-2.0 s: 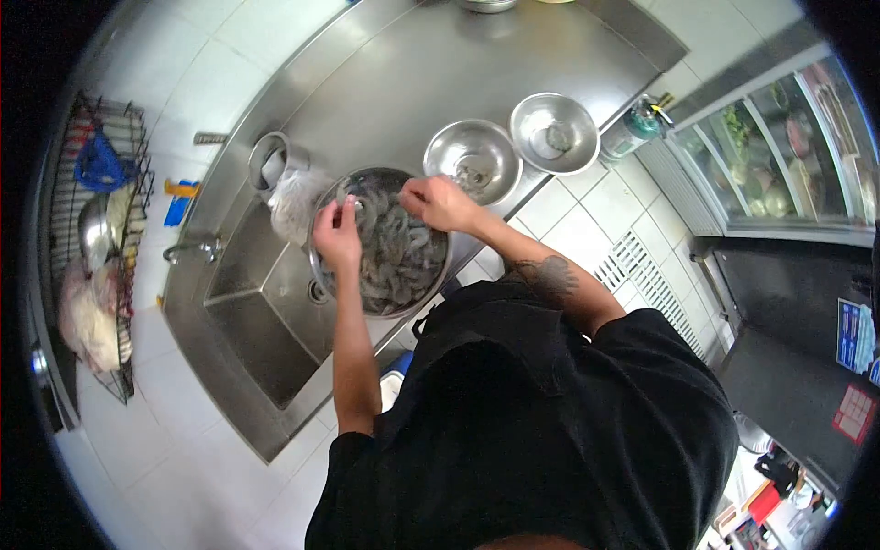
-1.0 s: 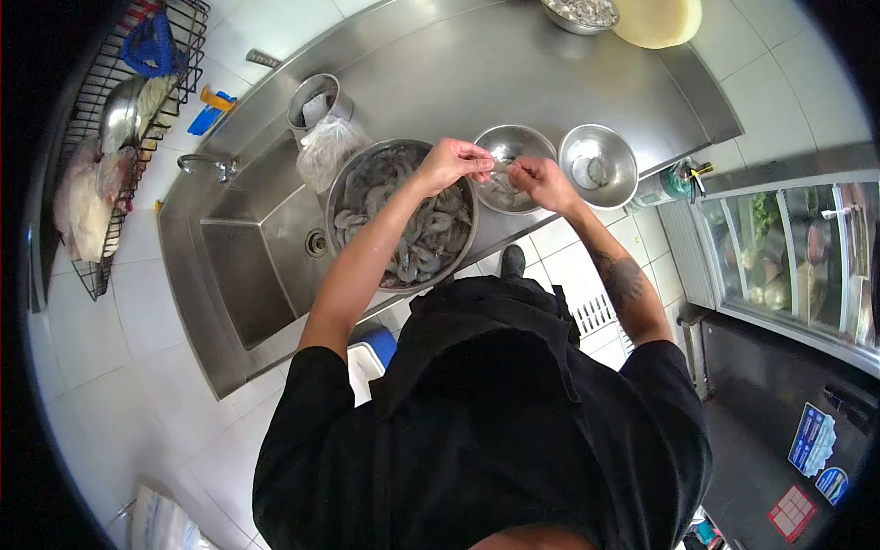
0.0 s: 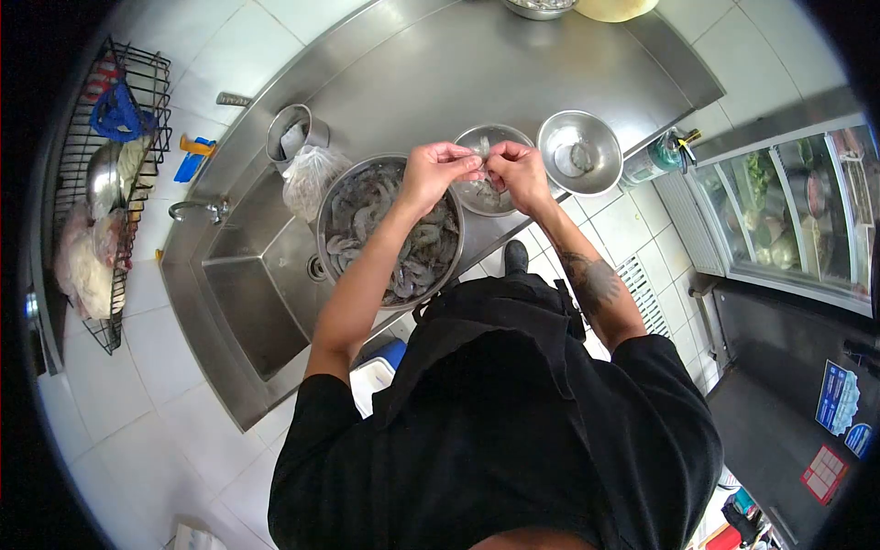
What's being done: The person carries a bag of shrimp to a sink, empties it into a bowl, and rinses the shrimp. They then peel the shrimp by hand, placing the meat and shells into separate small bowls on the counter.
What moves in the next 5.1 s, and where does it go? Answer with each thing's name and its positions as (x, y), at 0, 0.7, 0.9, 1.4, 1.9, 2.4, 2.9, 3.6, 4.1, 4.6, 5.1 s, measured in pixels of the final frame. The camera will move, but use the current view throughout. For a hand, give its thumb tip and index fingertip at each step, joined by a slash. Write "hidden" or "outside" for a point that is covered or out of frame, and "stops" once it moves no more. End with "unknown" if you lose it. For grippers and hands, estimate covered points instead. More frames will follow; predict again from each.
raw grey shrimp: (484, 158) (478, 162) (479, 168) (483, 168) (476, 173) (471, 174) (488, 168) (527, 165) (580, 159) stops
raw grey shrimp: hidden hidden hidden hidden hidden hidden hidden hidden hidden (367, 212) (407, 170)
left hand: (473, 157)/(474, 152) (470, 160)/(472, 155) (474, 167)/(474, 157) (466, 172)/(467, 165) (454, 173)/(460, 175) (476, 174)/(469, 173) (487, 184)/(483, 178) (484, 160)/(476, 163) (361, 170)/(358, 163) (363, 214)/(357, 204) (408, 165)/(407, 155)
right hand: (486, 157)/(485, 155) (483, 160)/(478, 155) (480, 159)/(474, 152) (478, 167)/(470, 160) (476, 165)/(474, 161) (482, 165)/(477, 168) (492, 160)/(490, 173) (544, 149)/(542, 161) (573, 156)/(579, 149) (404, 241)/(395, 224) (416, 176)/(417, 166)

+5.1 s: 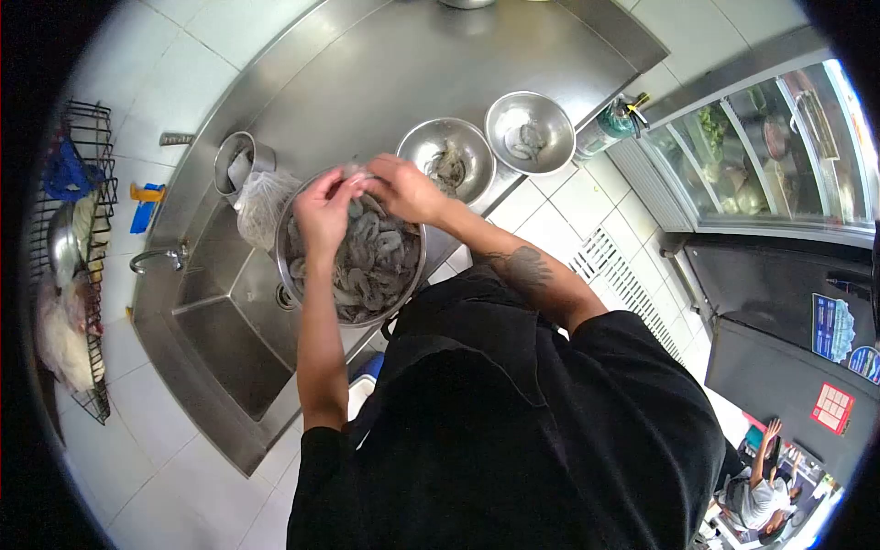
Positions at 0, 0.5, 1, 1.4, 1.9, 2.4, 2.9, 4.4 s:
raw grey shrimp: (356, 179) (426, 161) (409, 166) (427, 165) (395, 154) (423, 165) (431, 161) (432, 181)
left hand: (356, 173)/(354, 164) (418, 150)/(413, 139) (406, 150)/(415, 158) (412, 158)/(416, 153) (387, 161)/(386, 156) (419, 162)/(416, 154) (427, 167)/(425, 158) (406, 183)/(409, 180)
right hand: (366, 183)/(366, 173) (428, 164)/(430, 168) (436, 166)/(424, 148) (443, 163)/(450, 163) (456, 156)/(460, 162) (427, 154)/(425, 162) (436, 153)/(428, 153) (441, 153)/(437, 144)

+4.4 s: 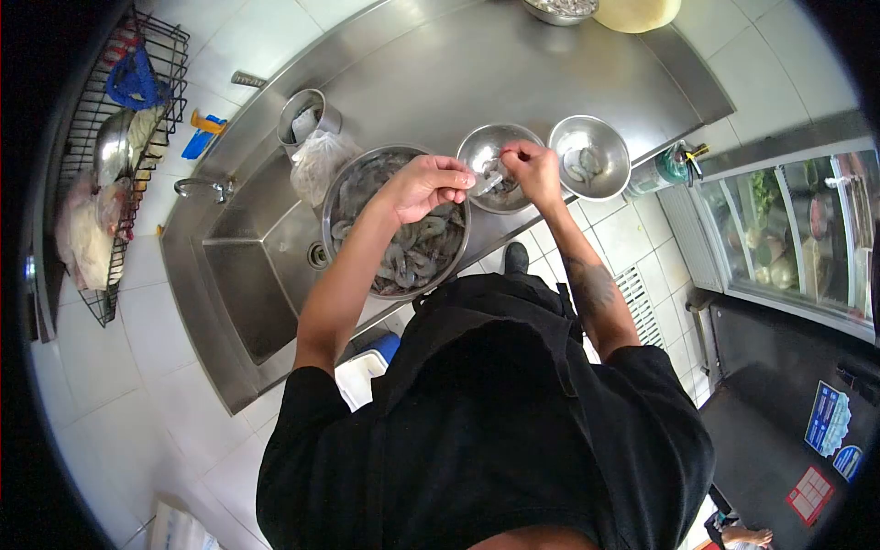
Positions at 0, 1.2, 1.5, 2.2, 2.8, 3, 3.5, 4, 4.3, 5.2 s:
raw grey shrimp: (490, 179) (508, 170) (515, 166) (523, 174) (534, 175) (527, 174) (519, 164) (526, 172) (517, 164) (526, 161)
left hand: (467, 174)/(470, 172) (491, 178)/(493, 174) (503, 177)/(497, 172) (518, 187)/(509, 179) (529, 187)/(523, 175) (520, 188)/(516, 180) (516, 175)/(511, 173) (528, 185)/(519, 180) (515, 171)/(504, 172) (510, 162)/(509, 160)
right hand: (504, 156)/(502, 147) (508, 170)/(508, 167) (523, 165)/(524, 160) (525, 164)/(521, 163) (536, 162)/(531, 162) (532, 160)/(526, 160) (530, 152)/(525, 153) (530, 157)/(524, 158) (529, 154)/(524, 151) (529, 163)/(522, 153)

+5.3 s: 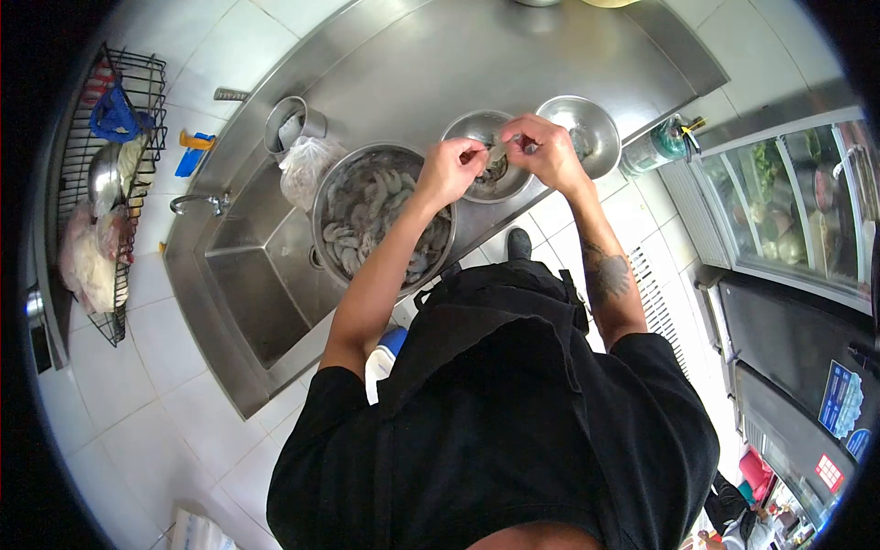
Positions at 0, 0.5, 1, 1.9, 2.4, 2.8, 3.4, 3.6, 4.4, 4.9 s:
raw grey shrimp: (525, 144) (594, 140) (521, 149) (529, 142) (501, 144) (489, 144) (530, 153) (567, 155) (544, 149) hidden
left hand: (485, 153)/(485, 150) (501, 153)/(495, 134) (493, 140)/(500, 140) (505, 131)/(512, 127) (491, 134)/(494, 126) (488, 137)/(491, 133) (486, 132)/(491, 132) (497, 150)/(492, 125) (392, 229)/(386, 210) (376, 229)/(367, 212)
right hand: (516, 145)/(508, 135) (579, 134)/(577, 124) (511, 144)/(509, 134) (534, 139)/(532, 132) (502, 145)/(502, 137) (498, 156)/(496, 147) (530, 150)/(531, 145) (577, 147)/(577, 141) (413, 229)/(413, 225) (378, 213)/(382, 211)

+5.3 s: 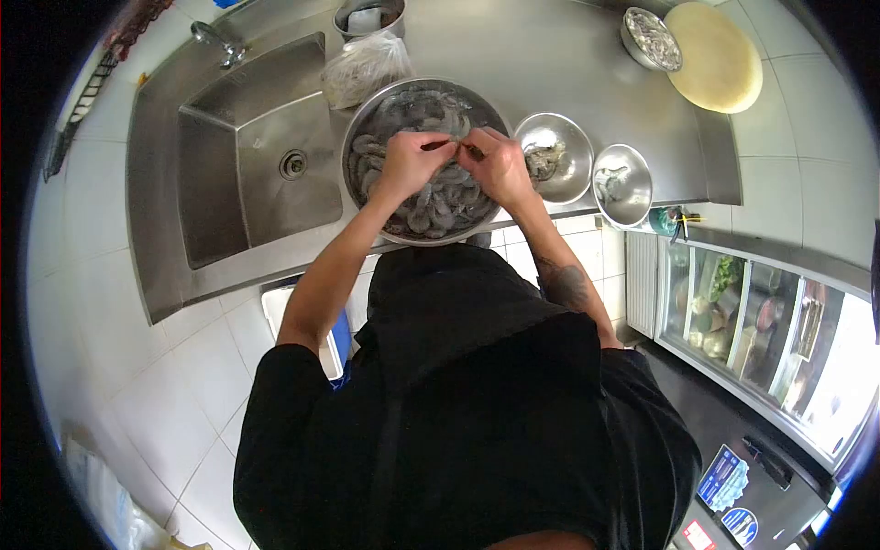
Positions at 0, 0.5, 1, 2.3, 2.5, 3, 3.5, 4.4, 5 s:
raw grey shrimp: (459, 146) (511, 147) (567, 166) (592, 173) (598, 169) (610, 181) (618, 177) (647, 195) (631, 184)
left hand: (452, 142)/(448, 133) (495, 148)/(494, 137) (541, 158)/(544, 153) (572, 174)/(575, 161) (577, 172)/(574, 161) (584, 176)/(585, 170) (585, 155)/(579, 154) (553, 135)/(548, 118) (441, 207)/(443, 191)
right hand: (465, 153)/(472, 146) (529, 151)/(532, 132) (567, 171)/(569, 174) (575, 152)/(572, 159) (579, 152)/(574, 159) (594, 167)/(592, 170) (611, 176)/(605, 177) (644, 193)/(644, 186) (512, 184)/(510, 175)

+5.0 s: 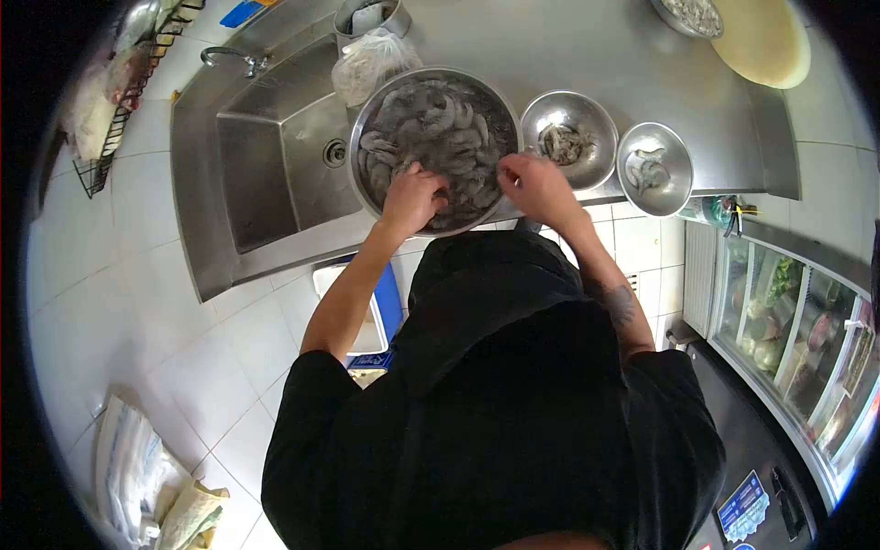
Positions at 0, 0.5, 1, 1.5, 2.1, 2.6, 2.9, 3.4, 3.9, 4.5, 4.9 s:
raw grey shrimp: (440, 197) (456, 175) (560, 121) (566, 122) (569, 141) (540, 123) (556, 142) (583, 155) (605, 158) (603, 163) (660, 186)
left hand: (442, 199)/(444, 183) (454, 188)/(455, 178) (553, 123)/(559, 114) (569, 125)/(570, 108) (555, 131)/(557, 126) (537, 116)/(536, 113) (557, 146)/(563, 133) (574, 159)/(582, 149) (586, 171)/(594, 162) (582, 151)/(590, 151) (575, 144)/(581, 135)
right hand: (505, 174)/(506, 164) (460, 144)/(447, 155) (560, 125)/(554, 138) (577, 140)/(580, 130) (585, 153)/(585, 153) (586, 139)/(593, 138) (573, 130)/(567, 138) (587, 141)/(579, 148) (609, 157)/(604, 159) (613, 173)/(613, 170) (653, 193)/(653, 187)

